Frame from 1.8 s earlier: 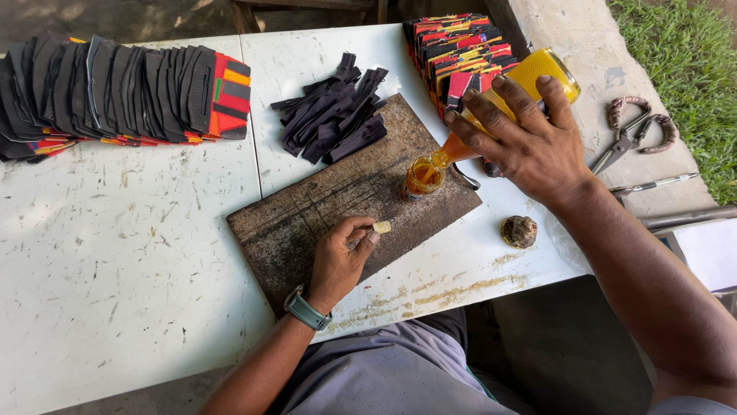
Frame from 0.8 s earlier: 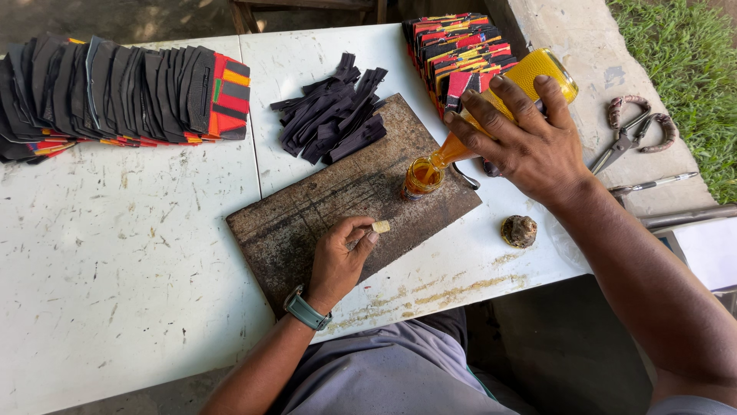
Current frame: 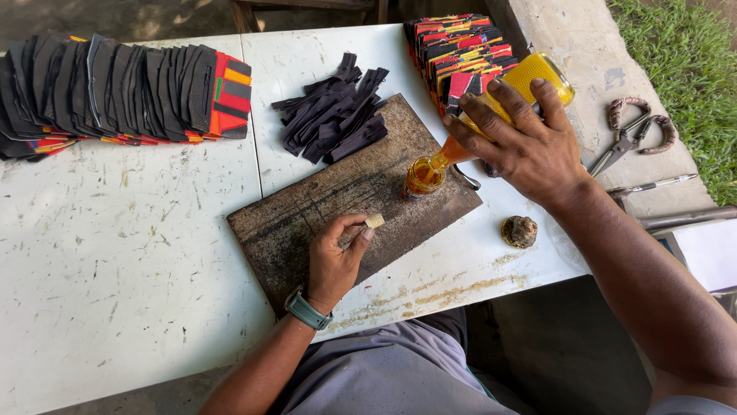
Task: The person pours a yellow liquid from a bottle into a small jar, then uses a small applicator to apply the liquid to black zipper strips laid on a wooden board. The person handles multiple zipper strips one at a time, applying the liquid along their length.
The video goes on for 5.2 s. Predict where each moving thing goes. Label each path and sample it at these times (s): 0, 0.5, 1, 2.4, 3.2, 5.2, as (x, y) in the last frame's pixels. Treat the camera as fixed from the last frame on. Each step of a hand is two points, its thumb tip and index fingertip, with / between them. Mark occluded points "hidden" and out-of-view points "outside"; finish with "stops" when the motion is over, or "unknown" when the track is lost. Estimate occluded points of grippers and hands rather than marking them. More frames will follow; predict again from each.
glass bottle of yellow glue: (507, 107) (504, 110) (510, 113) (506, 131) (513, 131) (604, 71)
small cream bottle cap: (374, 220) (373, 220) (390, 201) (435, 163) (435, 165) hidden
small glass jar: (424, 180) (424, 180) (424, 180) (424, 180) (424, 180) (427, 158)
left hand: (372, 232)/(366, 218) (369, 232)/(364, 218) (386, 216)/(381, 199) (427, 174)/(426, 159) (429, 171)/(427, 165) (439, 181)/(414, 141)
right hand: (471, 163)/(449, 124) (475, 155)/(449, 125) (491, 150)/(454, 126) (486, 147)/(482, 108) (488, 147)/(475, 119) unknown

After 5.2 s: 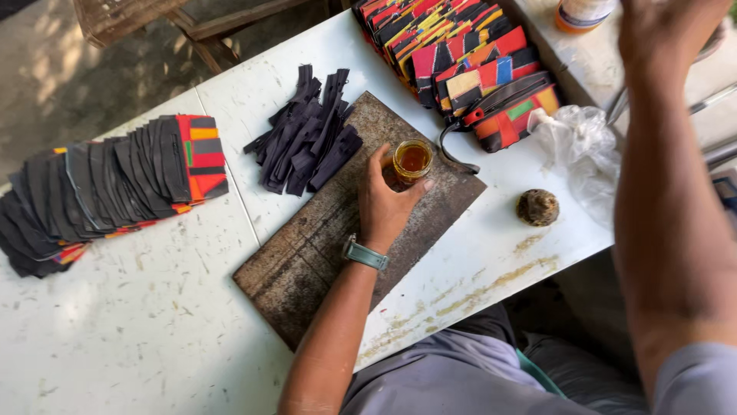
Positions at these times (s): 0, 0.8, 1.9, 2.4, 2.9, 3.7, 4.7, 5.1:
small glass jar: (411, 164) (414, 172) (408, 159) (398, 174) stops
black zipper strip: hidden hidden hidden hidden hidden (374, 239) (355, 261) (343, 269)
worn brown wooden board: (357, 219) (357, 219) (357, 219) (357, 219) (357, 219) (357, 219) (350, 240) (345, 244)
left hand: (431, 183)/(392, 150) (432, 182)/(402, 152) (429, 171)/(385, 139) (341, 177)/(335, 166) (328, 171)/(323, 170) (370, 251)/(362, 246) (348, 276)/(342, 271) (336, 286)/(331, 280)

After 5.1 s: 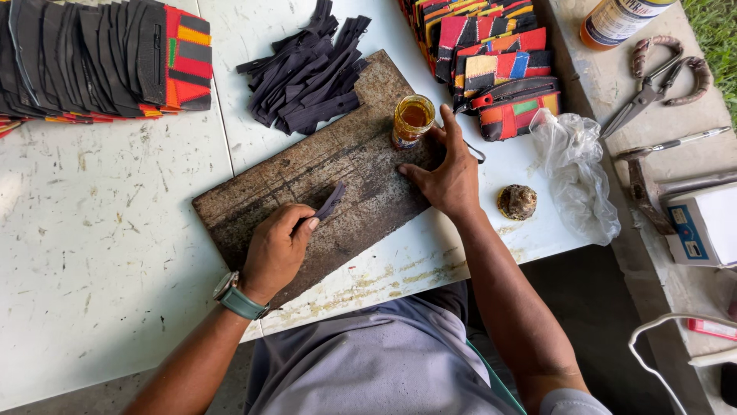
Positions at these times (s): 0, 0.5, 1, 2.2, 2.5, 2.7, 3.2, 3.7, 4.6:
small glass jar: (411, 121) (411, 125) (453, 107) (465, 107) (456, 107) (444, 110) stops
black zipper strip: (326, 205) (324, 209) (319, 209) (299, 218) (279, 234) (295, 249) (344, 203) (390, 210) (411, 210)
worn brown wooden board: (330, 184) (310, 194) stops
left hand: (315, 221)/(311, 213) (314, 226)/(310, 218) (308, 226)/(304, 219) (288, 236)/(285, 229) (271, 252)/(271, 247) (288, 268)/(288, 261) (338, 219)/(333, 205) (376, 221)/(379, 212) (398, 220)/(401, 211)
right hand: (400, 172)/(449, 103) (391, 155)/(439, 83) (438, 132)/(475, 68) (445, 135)/(499, 73) (433, 125)/(479, 71) (426, 135)/(465, 77) (500, 124)/(485, 89) (472, 111)/(437, 103) (489, 132)/(452, 119)

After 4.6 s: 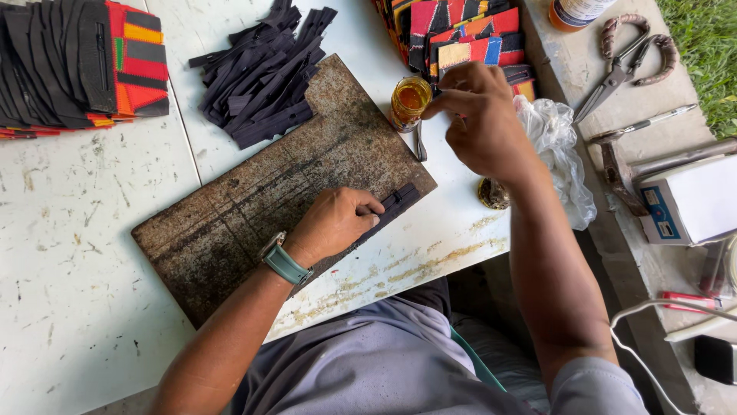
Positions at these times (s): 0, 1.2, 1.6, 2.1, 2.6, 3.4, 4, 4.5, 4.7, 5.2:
black zipper strip: (389, 207) (404, 200) (402, 207) (385, 207) (380, 211) (390, 199) (394, 198) (389, 205) stops
left hand: (377, 219)/(379, 209) (393, 215)/(393, 206) (395, 220)/(394, 209) (379, 221)/(378, 210) (372, 220)/(373, 211) (379, 213)/(379, 207) (374, 210)/(372, 216) (370, 214)/(383, 207) (369, 219)/(383, 208) (371, 223)/(385, 210)
right hand: (464, 127)/(427, 115) (455, 215)/(431, 175) (434, 214)/(456, 153) (416, 210)/(448, 153) (438, 213)/(428, 175) (432, 217)/(414, 177) (450, 157)/(452, 112) (409, 126)/(411, 96) (425, 124)/(426, 89) (428, 122)/(444, 52)

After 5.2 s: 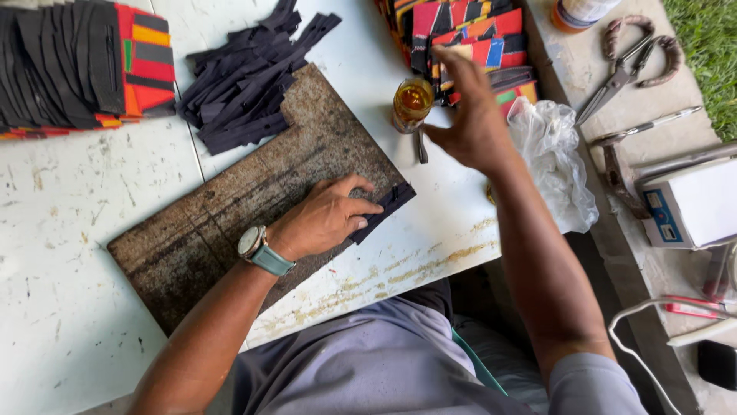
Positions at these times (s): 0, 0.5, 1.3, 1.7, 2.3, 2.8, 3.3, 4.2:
right hand: (424, 128)/(439, 57) (448, 204)/(427, 169) (451, 229)/(441, 185) (420, 266)/(411, 192) (437, 176)/(439, 137) (402, 136)/(404, 101) (436, 170)/(427, 129) (401, 296)/(374, 225)

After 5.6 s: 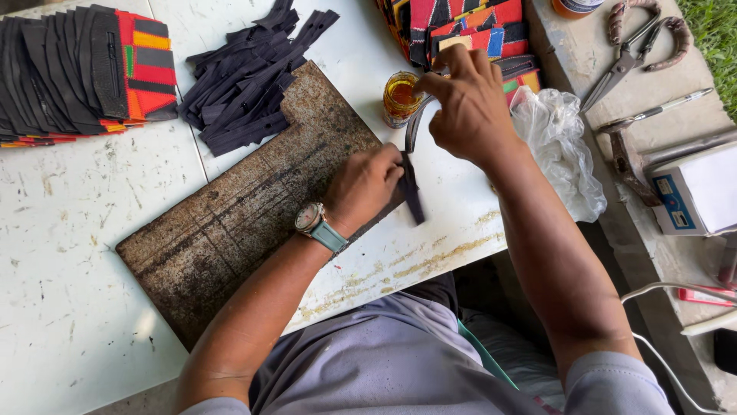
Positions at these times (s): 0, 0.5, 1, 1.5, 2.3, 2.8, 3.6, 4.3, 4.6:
black zipper strip: (409, 187) (389, 178) (377, 201) (379, 204) (384, 199) stops
left hand: (399, 170)/(393, 164) (368, 177)/(362, 162) (359, 214)/(349, 201) (364, 211)/(355, 201) (362, 208)/(351, 206) stops
right hand: (448, 112)/(418, 89) (419, 107)/(409, 88) (456, 216)/(434, 169) (434, 225)/(407, 164) (421, 200)/(423, 156) (429, 214)/(418, 171) (442, 190)/(437, 145) (439, 97)/(402, 91) (459, 106)/(419, 86)

